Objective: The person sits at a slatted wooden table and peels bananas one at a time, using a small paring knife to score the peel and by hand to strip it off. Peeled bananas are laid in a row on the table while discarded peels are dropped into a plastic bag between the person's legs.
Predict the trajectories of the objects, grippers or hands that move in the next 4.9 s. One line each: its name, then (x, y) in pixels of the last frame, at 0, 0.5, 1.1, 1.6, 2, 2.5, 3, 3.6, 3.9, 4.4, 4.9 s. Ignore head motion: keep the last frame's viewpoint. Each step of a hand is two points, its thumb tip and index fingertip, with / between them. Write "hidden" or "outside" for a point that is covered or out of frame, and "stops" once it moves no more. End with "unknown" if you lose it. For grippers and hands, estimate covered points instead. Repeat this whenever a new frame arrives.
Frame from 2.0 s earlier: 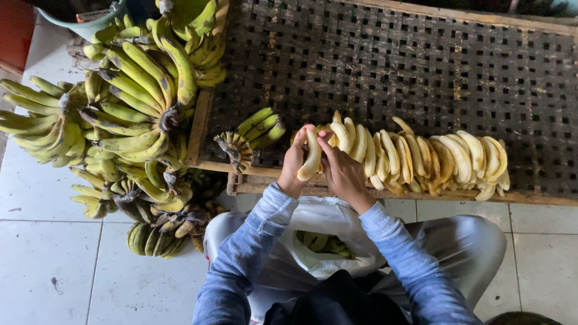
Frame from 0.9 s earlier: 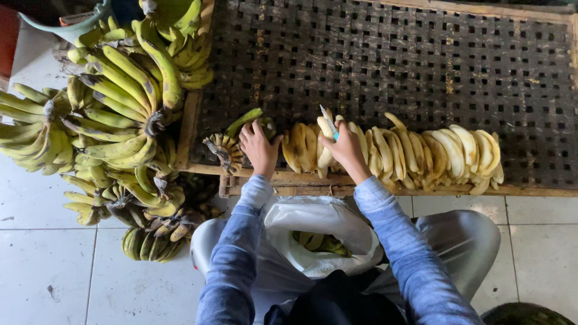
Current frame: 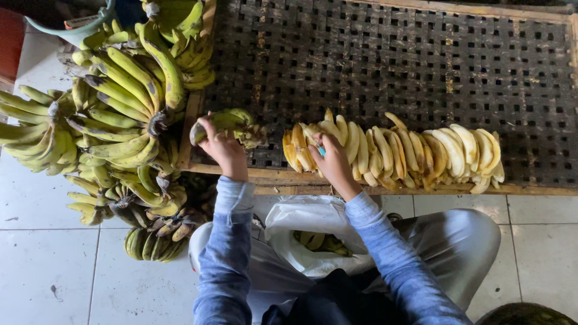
paring knife with teal handle: (321, 149) (281, 144) (289, 144) (291, 115) (308, 107) (304, 225) (302, 207) (300, 175) (319, 154) (322, 144) (326, 140)
brown banana crown stalk: (251, 136) (263, 144) (266, 151) (266, 129) (271, 112) (313, 241) hidden hidden hidden hidden hidden
small green banana with orange flesh: (219, 122) (233, 116) (239, 132) (219, 119) (214, 133) (242, 121) (283, 134) (278, 144) (298, 133) (314, 140) (313, 141)
slender green banana: hidden (221, 146) (260, 154) stops
green banana with dark patch: (237, 118) (252, 123) (252, 121) (259, 114) (268, 105) stops
left hand: (199, 122)/(201, 119) (234, 113)/(216, 107) (216, 119)/(238, 114) (202, 122)/(197, 111) (186, 133)/(206, 119) (229, 116)/(229, 105) (295, 126)/(286, 117) (269, 127)/(275, 131) (309, 135)/(300, 122) (323, 148)/(317, 127) (316, 146)/(316, 130)
right hand: (309, 145)/(315, 136) (264, 150)/(279, 128) (269, 132)/(260, 123) (272, 109)/(269, 104) (291, 102)/(288, 96) (304, 239)/(299, 227) (352, 230)/(354, 228) (304, 181)/(306, 159) (323, 161)/(327, 137) (326, 150)/(328, 129) (331, 147)/(329, 138)

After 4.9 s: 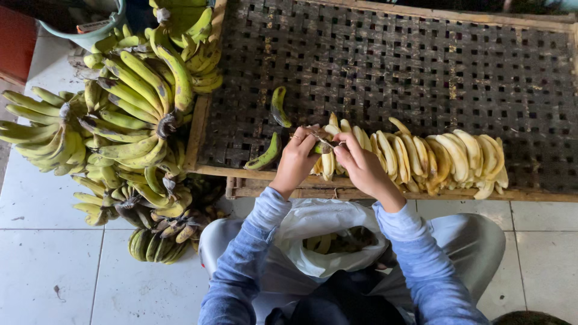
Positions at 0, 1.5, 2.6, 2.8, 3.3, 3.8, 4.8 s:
paring knife with teal handle: (331, 144) (323, 171) (359, 221) (337, 238) (363, 165) (359, 158) (362, 157)
thin strip of banana peel: hidden hidden (336, 232) (319, 241) hidden hidden hidden
left hand: (320, 150)/(321, 134) (305, 134)/(317, 132) (321, 140)/(324, 136) (318, 138)/(325, 134) (331, 150)/(335, 134) (334, 153)/(323, 131) (338, 148)/(329, 135)
right hand: (336, 151)/(333, 142) (328, 176)/(325, 158) (372, 228)/(359, 217) (338, 243)/(340, 238) (344, 163)/(352, 155) (348, 149)/(346, 146) (355, 143)/(351, 151)

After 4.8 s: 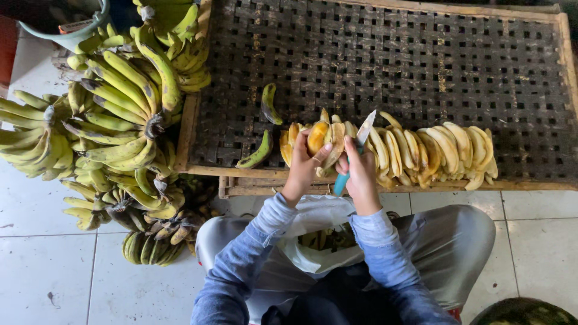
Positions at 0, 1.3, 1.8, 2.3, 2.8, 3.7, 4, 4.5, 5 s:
paring knife with teal handle: (355, 152) (385, 135) (358, 184) (338, 218) (339, 201) (339, 151) (336, 147) (383, 164) (340, 194)
small green banana with orange flesh: (318, 139) (304, 161) (305, 132) (315, 143) stops
slender green banana: (259, 153) (259, 153) (259, 153) (260, 146) (298, 139) (318, 152) (318, 148) (303, 149) (299, 144)
banana peel: (334, 146) (347, 142) (334, 234) hidden hidden hidden hidden hidden hidden
left hand: (330, 144)/(321, 131) (316, 161)/(315, 133) (312, 131)/(303, 111) (259, 159)/(248, 143) (288, 134)/(298, 127) (324, 152)/(327, 142) (333, 160)/(313, 136) (323, 162)/(316, 128) (295, 133)/(298, 130)
right hand: (347, 138)/(343, 146) (370, 132)/(372, 131) (353, 224)/(344, 223) (329, 224)/(332, 216) (340, 161)/(345, 142) (340, 154)/(344, 134) (337, 152)/(343, 138) (388, 151)/(376, 161) (343, 201)/(345, 181)

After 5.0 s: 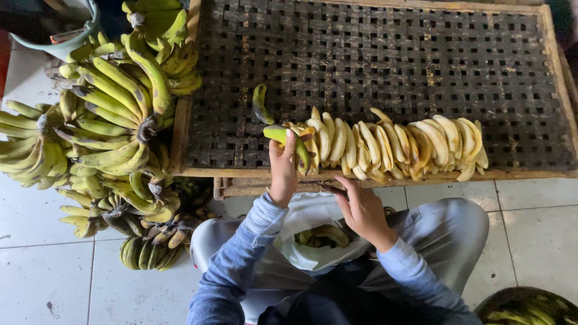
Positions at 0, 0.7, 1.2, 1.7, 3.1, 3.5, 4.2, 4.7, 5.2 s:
paring knife with teal handle: (335, 190) (312, 178) (314, 167) (413, 159) (344, 152) (328, 147) (355, 133) hidden hidden
slender green banana: (292, 143) (288, 141) (308, 138) (310, 146) (317, 149) (308, 137) (304, 145) (320, 140) (320, 140)
green banana with dark patch: (260, 105) (260, 105) (260, 105) (260, 105) (260, 105) (260, 105) (260, 105) (260, 105) (273, 98)
banana peel: hidden hidden hidden hidden hidden hidden (331, 141) (331, 236) hidden
left hand: (288, 132)/(291, 129) (274, 138)/(281, 128) (301, 135)/(304, 115) (311, 147)/(309, 134) (301, 136)/(313, 134) (309, 139)/(314, 129) (296, 129)/(306, 125) (289, 112)/(282, 102) (277, 105)/(262, 92)
right hand: (339, 198)/(340, 178) (317, 182)/(311, 163) (324, 170)/(317, 161) (424, 160)/(415, 147) (331, 144)/(328, 143) (319, 142)/(325, 139) (344, 124)/(341, 129) (339, 234)/(333, 229) (323, 214)/(321, 205)

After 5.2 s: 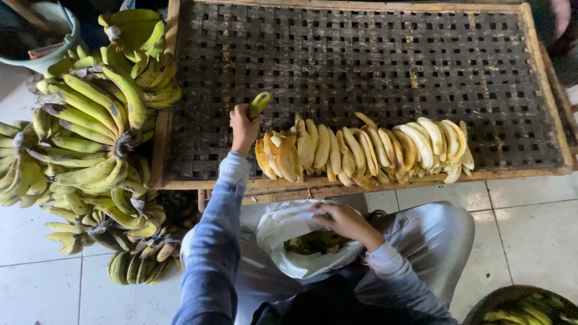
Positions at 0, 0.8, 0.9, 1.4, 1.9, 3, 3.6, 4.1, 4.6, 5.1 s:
paring knife with teal handle: hidden (322, 186) (317, 186) (314, 163) (309, 163) hidden (330, 161) (338, 157) (334, 168) (337, 184)
green banana with dark patch: (257, 106) (290, 146) (285, 151) (283, 154) (282, 145) (299, 149) (301, 149) (298, 142) (293, 146) (300, 153)
banana peel: hidden hidden hidden hidden hidden hidden hidden hidden (315, 146) (321, 164)
left hand: (264, 112)/(248, 100) (291, 146)/(300, 134) (287, 146)/(296, 136) (289, 154)/(288, 142) (286, 145)/(286, 128) (307, 152)/(306, 142) (298, 148)/(306, 138) (312, 163)/(298, 131) (312, 161)/(296, 130) (310, 158)/(306, 135)
right hand: (313, 220)/(311, 211) (324, 190)/(332, 166) (319, 190)/(326, 166) (318, 169)/(323, 152) (314, 168)/(318, 155) (321, 237)/(322, 214) (320, 150)/(321, 148) (328, 144)/(325, 146) (330, 149)/(326, 151) (337, 155)/(332, 158)

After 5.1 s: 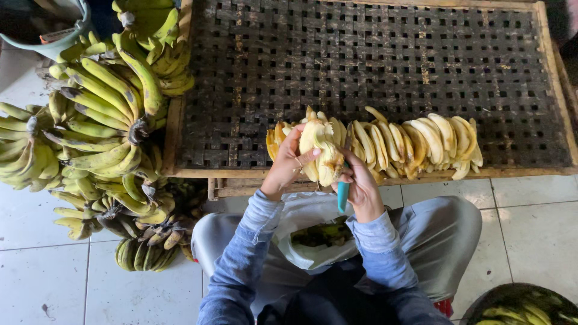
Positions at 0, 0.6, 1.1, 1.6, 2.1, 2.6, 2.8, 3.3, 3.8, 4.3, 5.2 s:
paring knife with teal handle: (344, 178) (369, 171) (368, 162) (356, 163) (356, 149) (344, 159) (364, 180) (344, 184) (316, 191) hidden hidden
green banana with dark patch: (312, 144) (296, 136) (320, 163) (318, 148) (296, 136) (311, 149) (306, 149) (303, 155) (295, 160) (297, 161) (307, 161)
banana peel: (330, 157) (345, 161) (348, 140) (343, 154) (342, 155) (325, 158) (329, 175) hidden hidden hidden hidden
left hand: (320, 151)/(316, 128) (305, 136)/(300, 125) (334, 163)/(328, 148) (328, 153)/(314, 140) (300, 140)/(287, 132) (319, 156)/(314, 147) (312, 148)/(308, 138) (282, 132)/(289, 127) (268, 137)/(279, 137) (271, 134)/(282, 136) (300, 135)/(306, 140)
right hand: (345, 149)/(340, 152) (366, 156)/(361, 164) (367, 146)/(360, 145) (336, 157)/(340, 151) (340, 146)/(339, 138) (329, 160)/(324, 148) (346, 187)/(341, 180) (332, 216)/(336, 199) (323, 198)/(317, 176) (319, 191)/(312, 170) (317, 163)/(310, 141)

